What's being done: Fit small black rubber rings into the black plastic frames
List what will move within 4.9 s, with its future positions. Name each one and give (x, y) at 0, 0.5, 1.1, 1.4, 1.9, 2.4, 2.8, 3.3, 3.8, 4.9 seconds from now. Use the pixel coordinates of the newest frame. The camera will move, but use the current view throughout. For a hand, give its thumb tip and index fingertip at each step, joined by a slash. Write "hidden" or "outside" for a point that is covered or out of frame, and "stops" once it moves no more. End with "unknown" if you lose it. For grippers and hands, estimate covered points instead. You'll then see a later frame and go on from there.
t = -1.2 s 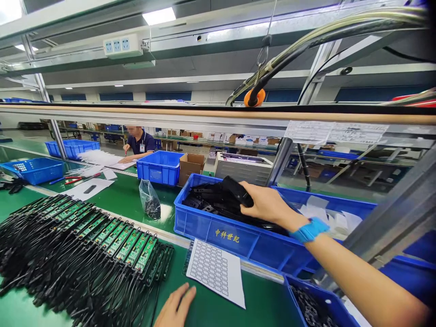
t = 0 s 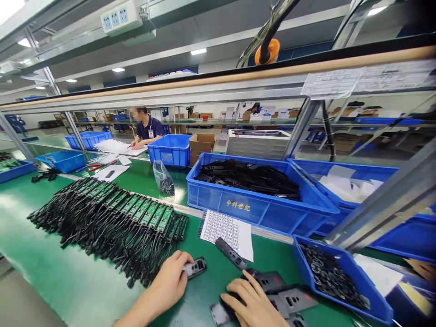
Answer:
black plastic frame: (192, 270) (199, 276) hidden hidden hidden (193, 266) stops
black plastic frame: (225, 311) (217, 312) (207, 299) hidden hidden hidden hidden (201, 269) stops
black plastic frame: hidden (246, 286) (227, 269) (224, 295) (220, 289) hidden hidden hidden hidden (216, 275)
left hand: (181, 270)/(194, 265) (204, 318)/(209, 288) outside/(221, 283) outside/(229, 280) outside/(229, 274) outside/(245, 286) outside/(239, 280) outside/(248, 296) outside/(247, 295) outside/(298, 303)
right hand: (242, 304)/(218, 295) outside/(214, 305) (242, 277)/(230, 267) (256, 286)/(233, 275) (240, 288)/(239, 282) (273, 263)/(280, 246) (275, 316)/(247, 296) outside/(251, 297) (273, 314)/(260, 313) outside

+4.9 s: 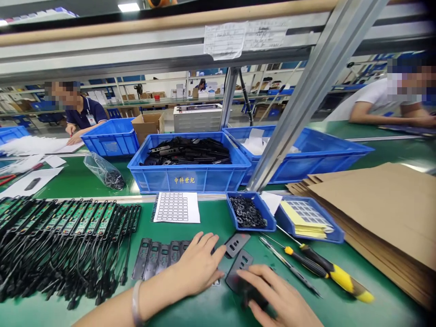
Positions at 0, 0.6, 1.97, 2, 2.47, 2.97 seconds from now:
left hand: (227, 277)/(226, 249) (205, 231)/(211, 237) (222, 237)/(227, 238) (224, 238)/(229, 240) (225, 238)/(228, 241) (260, 316)/(255, 266)
right hand: (256, 295)/(237, 277) (285, 265)/(279, 245) (263, 281)/(248, 272) (262, 283)/(249, 272) (258, 285)/(246, 269) (281, 317)/(269, 297)

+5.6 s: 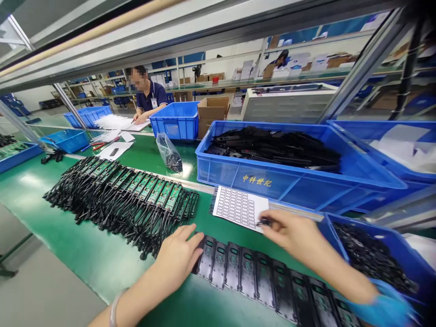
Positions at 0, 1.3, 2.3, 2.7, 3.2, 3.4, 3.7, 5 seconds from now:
small black rubber ring: (264, 222) (218, 245) (210, 241) hidden hidden hidden hidden hidden
small black rubber ring: hidden (213, 227) (213, 227) (216, 224) (217, 226) (223, 235) (224, 247) hidden
small black rubber ring: hidden (224, 228) (224, 228) (224, 227) (225, 240) (233, 250) (235, 256) hidden
left hand: (197, 248)/(203, 236) (196, 242)/(201, 246) (196, 237)/(197, 245) (213, 224)/(215, 227) (216, 225)/(219, 227) (221, 232)/(224, 234) (222, 254)/(226, 248) (220, 259)/(219, 257)
right hand: (262, 224)/(258, 220) (218, 243)/(218, 245) (210, 248)/(208, 257) (229, 226)/(222, 228) (228, 241)/(225, 241) (234, 251)/(233, 256) (238, 258)/(236, 261) (255, 261)/(255, 260)

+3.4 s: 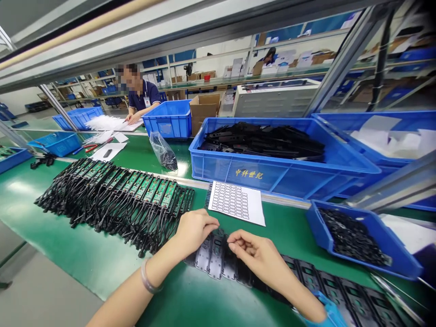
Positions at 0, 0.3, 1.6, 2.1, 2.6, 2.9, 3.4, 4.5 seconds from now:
small black rubber ring: (218, 228) (220, 239) hidden hidden hidden hidden hidden hidden
left hand: (216, 225)/(219, 227) (218, 246)/(222, 240) (217, 251)/(216, 249) (214, 251)/(209, 254) (208, 223)/(207, 223) (213, 219)/(220, 215) (262, 258)/(267, 259) (251, 249)/(254, 252)
right hand: (229, 242)/(228, 247) (234, 248)/(232, 251) (249, 249)/(249, 249) (245, 251)/(241, 255) (299, 227)/(291, 228) (333, 225)/(331, 224) (327, 248)/(317, 244) (280, 263)/(281, 272)

